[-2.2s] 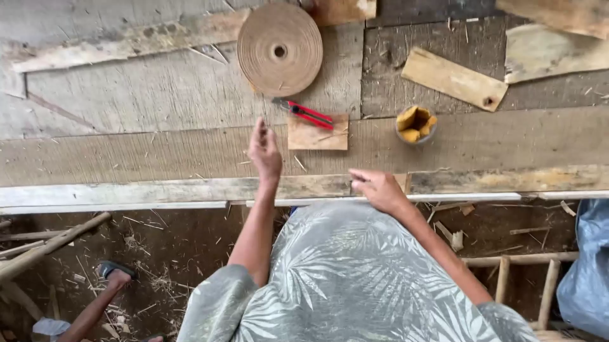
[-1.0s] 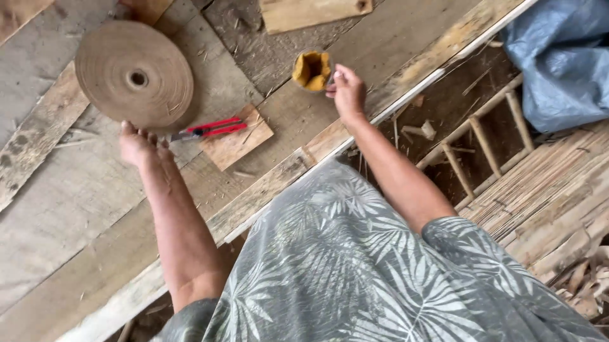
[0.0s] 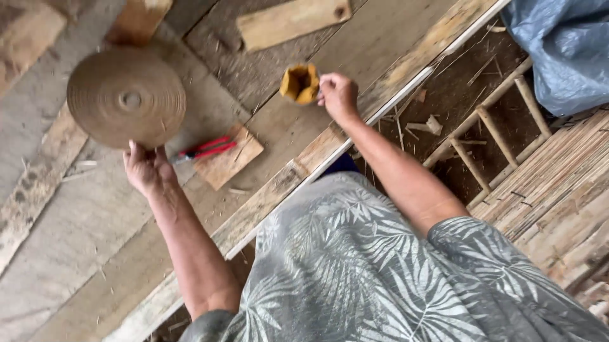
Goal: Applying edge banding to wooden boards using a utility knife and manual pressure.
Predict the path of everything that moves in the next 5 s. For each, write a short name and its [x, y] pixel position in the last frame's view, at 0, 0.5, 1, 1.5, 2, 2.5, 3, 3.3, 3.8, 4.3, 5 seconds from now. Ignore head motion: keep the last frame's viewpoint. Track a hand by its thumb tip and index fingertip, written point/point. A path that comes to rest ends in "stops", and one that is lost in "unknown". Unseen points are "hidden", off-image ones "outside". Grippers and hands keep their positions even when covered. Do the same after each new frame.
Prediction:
roll of brown paper tape: [128, 98] [250, 86] outside outside outside outside outside outside outside outside outside
plastic cup with yellow sponge: [301, 84] [397, 76] [504, 25] outside outside outside outside outside stops
left hand: [131, 138]/[131, 140] [242, 131]/[240, 131] [368, 15]/[362, 15] outside outside outside outside outside outside outside outside
right hand: [324, 83]/[318, 81] [414, 72]/[408, 71] [516, 31]/[510, 27] outside outside outside outside outside outside outside outside

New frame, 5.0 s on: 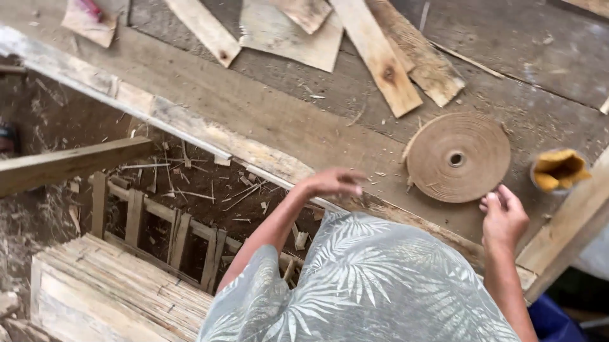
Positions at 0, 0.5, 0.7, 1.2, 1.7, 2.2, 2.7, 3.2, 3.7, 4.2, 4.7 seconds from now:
red utility knife: [88, 8] [88, 8] [88, 8] [88, 8] [88, 8] [88, 8] [88, 8] [86, 7] [249, 208] [348, 252] [448, 214]
left hand: [364, 192]/[371, 177] [337, 226]/[346, 222] [317, 232]/[332, 220] [247, 244]/[263, 223] [146, 141]/[143, 125] [133, 104]/[134, 92] outside [88, 3]/[86, 2] [242, 219]/[247, 213] [333, 188]/[341, 180] [400, 168]/[397, 148]
right hand: [492, 194]/[501, 185] [428, 209]/[434, 197] [392, 214]/[394, 203] [311, 224]/[317, 208] [223, 184]/[227, 177] [193, 156]/[195, 161] [136, 109]/[142, 104] [146, 119]/[154, 115] [239, 212]/[255, 199] [332, 246]/[339, 245] [433, 209]/[438, 206]

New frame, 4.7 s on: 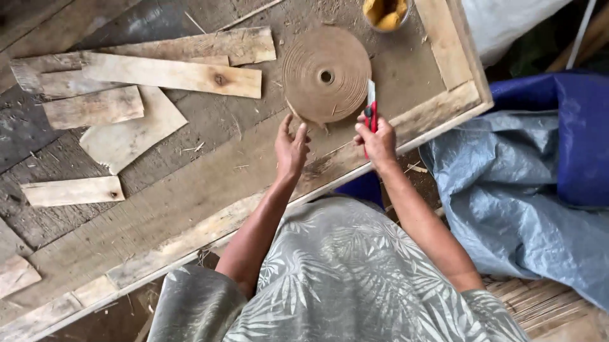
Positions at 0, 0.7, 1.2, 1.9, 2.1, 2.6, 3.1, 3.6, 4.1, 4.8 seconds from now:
red utility knife: [371, 114] [358, 101] [365, 98] [353, 89] [348, 95] [351, 95] [331, 103] [319, 104] [318, 98] [296, 103]
small torn scrap of brown tape: hidden [313, 113] [287, 134] [230, 147] [221, 144] hidden hidden hidden hidden hidden
left hand: [302, 125]/[290, 115] [335, 115]/[318, 127] [299, 144]/[295, 148] [236, 151]/[238, 154] [229, 149]/[230, 151] [263, 71]/[252, 63] [302, 101]/[295, 106] [290, 108]/[292, 110] [278, 114]/[282, 115] [267, 112]/[271, 116]
right hand: [358, 124]/[360, 117] [355, 115]/[352, 108] [356, 111]/[356, 108] [345, 104]/[345, 100] [340, 107]/[341, 103] [344, 108]/[343, 105] [328, 115]/[325, 108] [317, 117]/[313, 110] [317, 105]/[311, 96] [312, 108]/[292, 93]

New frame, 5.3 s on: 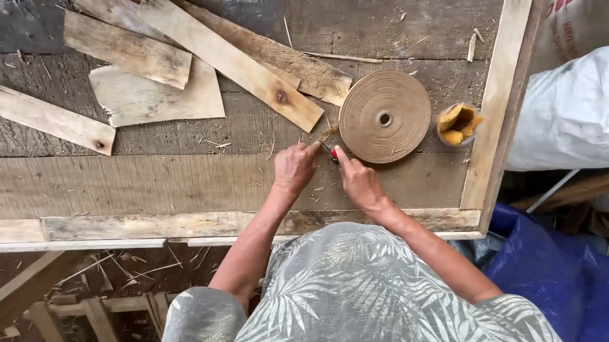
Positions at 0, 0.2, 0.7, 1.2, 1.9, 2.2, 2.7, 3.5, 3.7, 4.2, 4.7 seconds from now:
red utility knife: [333, 153] [333, 156] [334, 156] [333, 157] [343, 179] [345, 172] [361, 177] stops
perforated strip of brown tape: hidden hidden hidden hidden hidden [347, 162] [435, 159] [448, 110] [457, 109] stops
left hand: [314, 150]/[318, 151] [314, 152]/[319, 151] [316, 148]/[311, 147] [315, 142]/[309, 145] [326, 151]/[325, 142] [343, 161]/[342, 145] [402, 171]/[405, 142] [440, 124]/[449, 99] [447, 122]/[459, 97] [452, 122]/[466, 98] [446, 124]/[460, 97]
right hand: [341, 168]/[335, 147] [340, 171]/[334, 150] [341, 172]/[335, 149] [349, 172]/[338, 152] [351, 170]/[343, 166] [359, 169]/[354, 170] [453, 159]/[453, 162] [446, 121]/[449, 121] [449, 120]/[449, 117] [447, 123]/[449, 121] [459, 121]/[463, 125]

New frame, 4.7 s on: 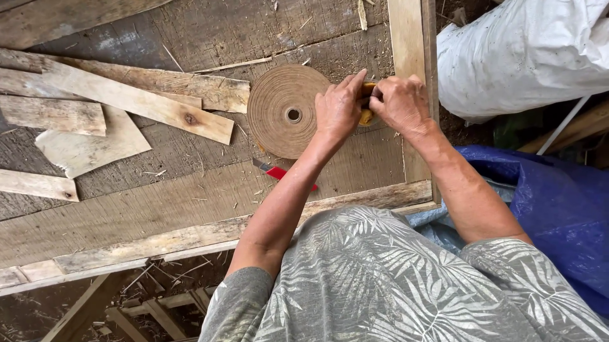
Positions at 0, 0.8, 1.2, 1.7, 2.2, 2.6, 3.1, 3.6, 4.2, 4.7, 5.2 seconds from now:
perforated strip of brown tape: [369, 87] [370, 87] [373, 90] [396, 25] outside outside outside outside outside outside outside
left hand: [359, 103]/[364, 71] [365, 99]/[364, 67] [367, 104]/[367, 75] [355, 87]/[348, 56] outside outside outside outside outside outside outside
right hand: [373, 95]/[378, 99] [377, 95]/[379, 93] [380, 96]/[386, 97] [412, 35]/[415, 36] outside outside outside outside outside outside outside

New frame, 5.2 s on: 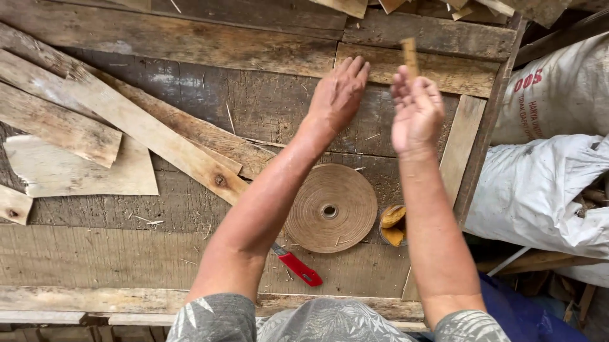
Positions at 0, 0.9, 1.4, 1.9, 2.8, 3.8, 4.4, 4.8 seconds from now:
perforated strip of brown tape: [410, 58] [345, 56] [347, 59] [339, 54] [340, 57] [340, 62] [340, 63] hidden
left hand: [340, 83]/[368, 62] [333, 42]/[329, 68] [346, 47]/[345, 47] [342, 41]/[343, 47] [340, 43]/[339, 47] stops
right hand: [415, 80]/[415, 81] [358, 79]/[351, 69] [350, 79]/[347, 70] [344, 77]/[338, 68] [339, 78]/[336, 69] [335, 78]/[334, 75] [364, 95]/[367, 65] [356, 91]/[343, 56]

